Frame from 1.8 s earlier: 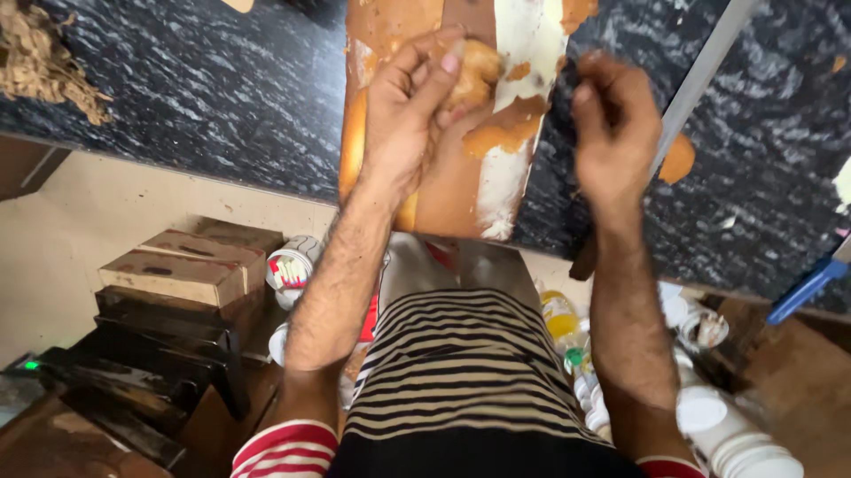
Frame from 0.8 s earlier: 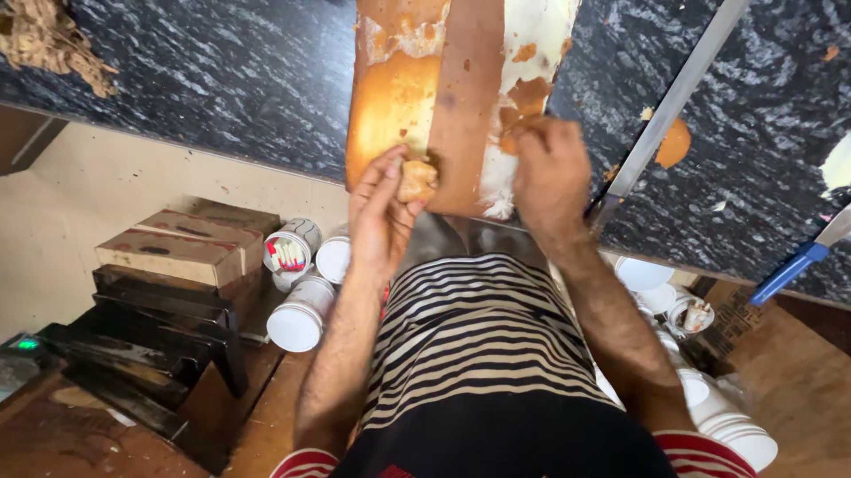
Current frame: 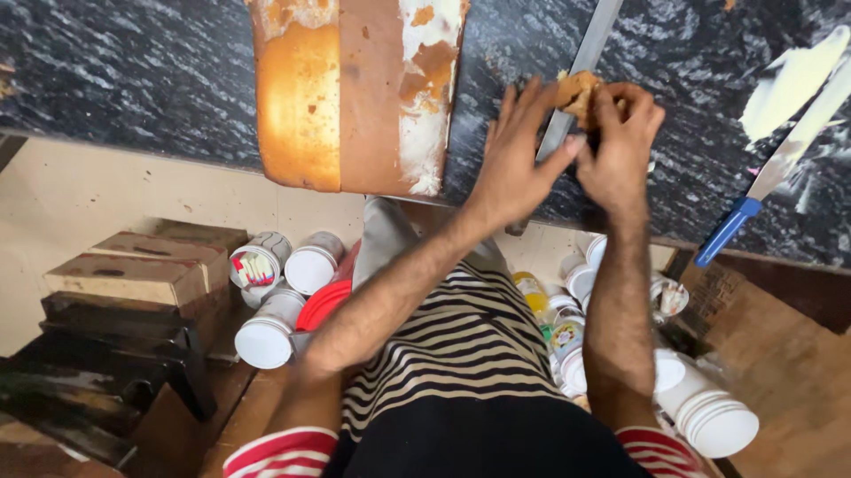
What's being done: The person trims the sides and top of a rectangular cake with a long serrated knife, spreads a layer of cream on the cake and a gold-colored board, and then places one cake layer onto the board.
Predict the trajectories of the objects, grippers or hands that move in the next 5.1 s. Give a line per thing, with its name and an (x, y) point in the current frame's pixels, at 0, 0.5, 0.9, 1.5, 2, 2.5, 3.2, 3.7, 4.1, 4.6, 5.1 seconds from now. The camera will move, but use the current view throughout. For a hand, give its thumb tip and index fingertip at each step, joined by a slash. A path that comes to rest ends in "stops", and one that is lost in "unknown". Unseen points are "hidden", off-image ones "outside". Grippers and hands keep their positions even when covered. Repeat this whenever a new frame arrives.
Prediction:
left hand: (569, 146)/(549, 93) (536, 241)/(538, 197) (301, 244)/(285, 220) (179, 248)/(170, 227) (304, 3)/outside (349, 21)/outside (22, 285)/outside outside outside outside outside
right hand: (583, 132)/(604, 92) (642, 132)/(655, 117) (416, 109)/(430, 42) (227, 26)/outside (485, 102)/(510, 59) (478, 124)/(499, 87) outside outside outside outside outside

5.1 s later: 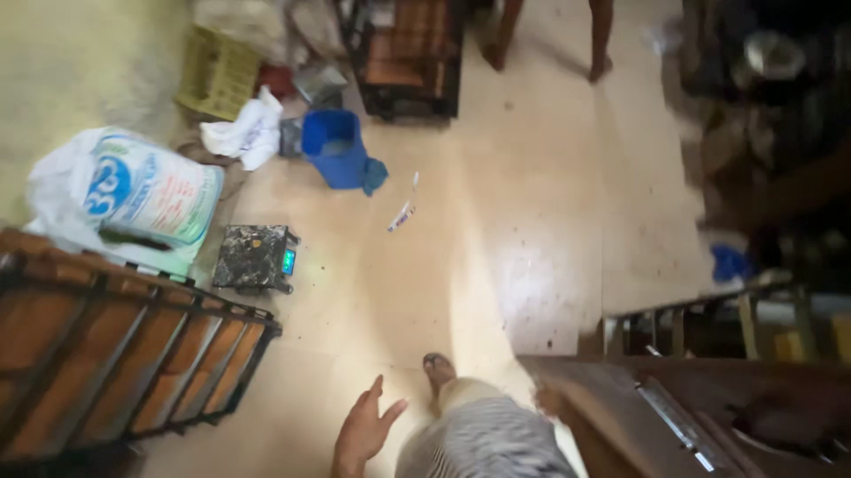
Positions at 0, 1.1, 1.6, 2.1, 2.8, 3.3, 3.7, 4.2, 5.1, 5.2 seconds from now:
golden-brown sponge slab with a crack: hidden hidden outside outside (427, 174) (446, 369) outside outside outside outside
black metal baking tray: hidden hidden outside (407, 8) (405, 201) (427, 396) outside outside outside outside
browned baking paper liner: hidden hidden hidden (405, 39) (373, 257) (377, 441) outside outside outside outside
left hand: (407, 410)/(379, 382) (306, 121)/(315, 116) (275, 52)/(279, 51) (339, 45)/(340, 51) (468, 174)/(460, 202) (508, 326)/(488, 358) outside outside outside outside
right hand: (519, 382)/(525, 378) (445, 180)/(447, 185) (375, 4)/(378, 23) (405, 47)/(416, 61) (350, 238)/(375, 272) (356, 443)/outside outside outside outside outside

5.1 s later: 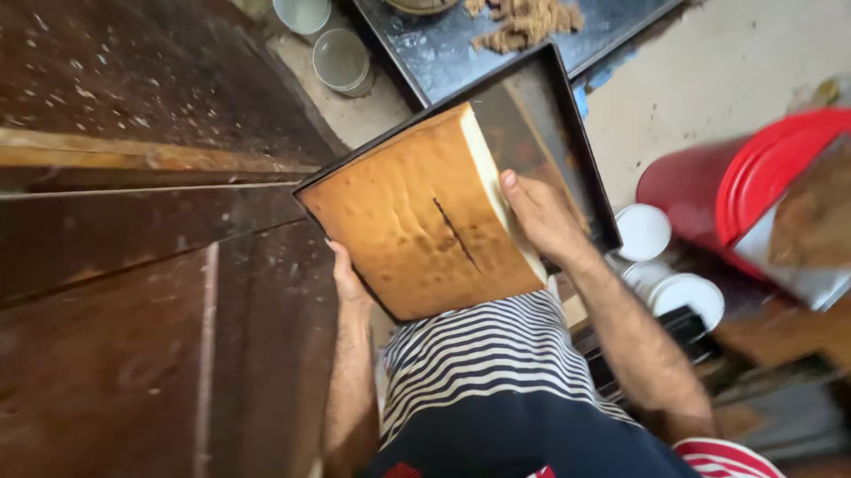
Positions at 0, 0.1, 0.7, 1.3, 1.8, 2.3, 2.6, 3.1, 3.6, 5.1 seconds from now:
golden-brown sponge slab with a crack: (423, 216) (434, 199) (485, 162) (482, 149) (488, 129) (489, 112) (493, 114) (509, 107) (822, 12) outside
black metal baking tray: (463, 193) (474, 171) (506, 126) (514, 115) (517, 110) (509, 97) (498, 103) (491, 111) (499, 146) (311, 77)
browned baking paper liner: (521, 146) (538, 102) (542, 43) (556, 37) (598, 36) (602, 40) (617, 41) (627, 67) hidden outside
left hand: (332, 240)/(360, 216) (349, 234)/(377, 209) (426, 217)/(443, 190) (412, 204)/(433, 178) (413, 176)/(436, 155) (423, 133)/(394, 139) (428, 137)/(396, 143) (407, 151)/(420, 141) (450, 176)/(463, 177) (628, 59)/(583, 61)
right hand: (512, 171)/(501, 172) (543, 137)/(554, 113) (588, 74)/(589, 55) (591, 72)/(578, 61) (582, 15)/(554, 26) (556, 20)/(524, 33) (578, 22)/(540, 33) (573, 52)/(535, 63) (638, 43)/(592, 58) outside

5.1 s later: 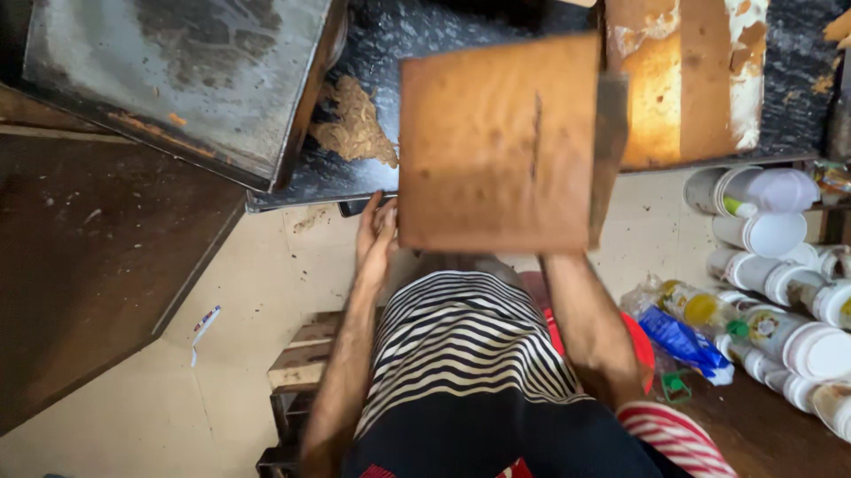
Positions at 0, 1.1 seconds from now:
golden-brown sponge slab with a crack: (499, 149) (462, 111)
browned baking paper liner: (609, 146) (570, 89)
left hand: (388, 215)/(376, 191) (431, 177)/(385, 139)
right hand: (559, 141)/(521, 130) (680, 166)/(678, 156)

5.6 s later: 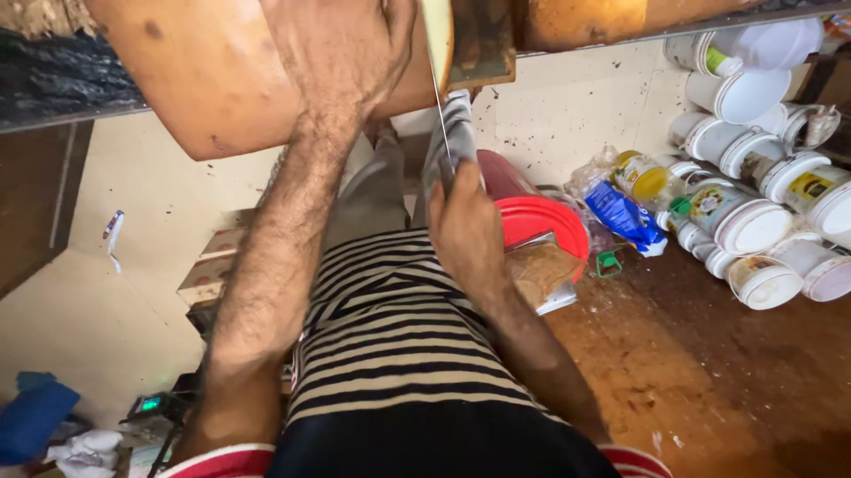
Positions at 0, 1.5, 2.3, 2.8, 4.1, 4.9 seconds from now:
long serrated knife with wooden handle: (443, 119) outside stops
long pale strip of sponge cake: (437, 33) outside outside outside outside outside
left hand: outside/(372, 4) (301, 115)/(266, 51) (362, 87)/(342, 13) outside (793, 31)/outside (766, 82)/outside
right hand: (435, 183)/(463, 161) (436, 56)/(486, 19) outside unknown

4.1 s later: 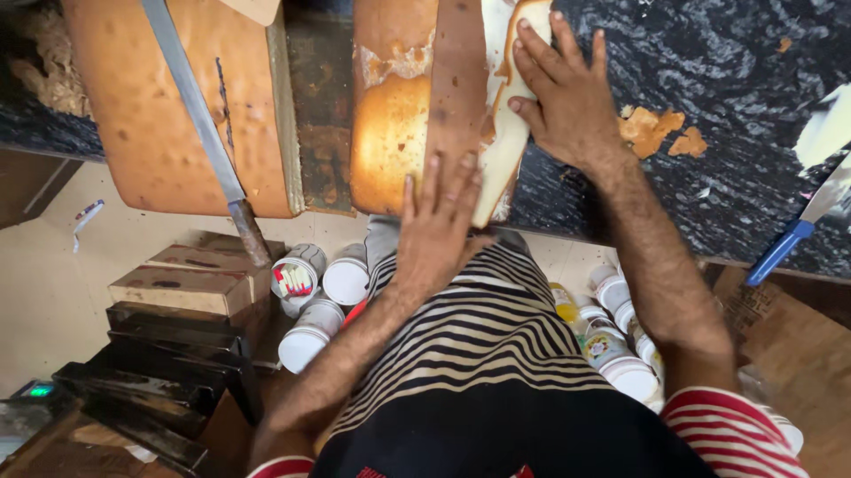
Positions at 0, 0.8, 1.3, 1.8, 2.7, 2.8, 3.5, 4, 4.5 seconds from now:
long pale strip of sponge cake: (512, 117) (510, 119) (518, 113) (506, 113) (514, 103) (520, 85) (510, 109) (510, 109) hidden
left hand: (488, 240)/(472, 178) (507, 263)/(507, 172) (521, 201)/(505, 78) (473, 189)/(423, 96) (487, 233)/(500, 151) (450, 250)/(444, 152) (296, 221)/(245, 185) (68, 345)/(36, 336) (221, 339)/(224, 337)
right hand: (511, 102)/(516, 46) (575, 197)/(579, 175) (534, 140)/(558, 93) (461, 90)/(510, 15) (489, 211)/(532, 154) (454, 193)/(502, 122) (460, 147)/(484, 101) (202, 336)/(195, 323) (316, 267)/(312, 245)

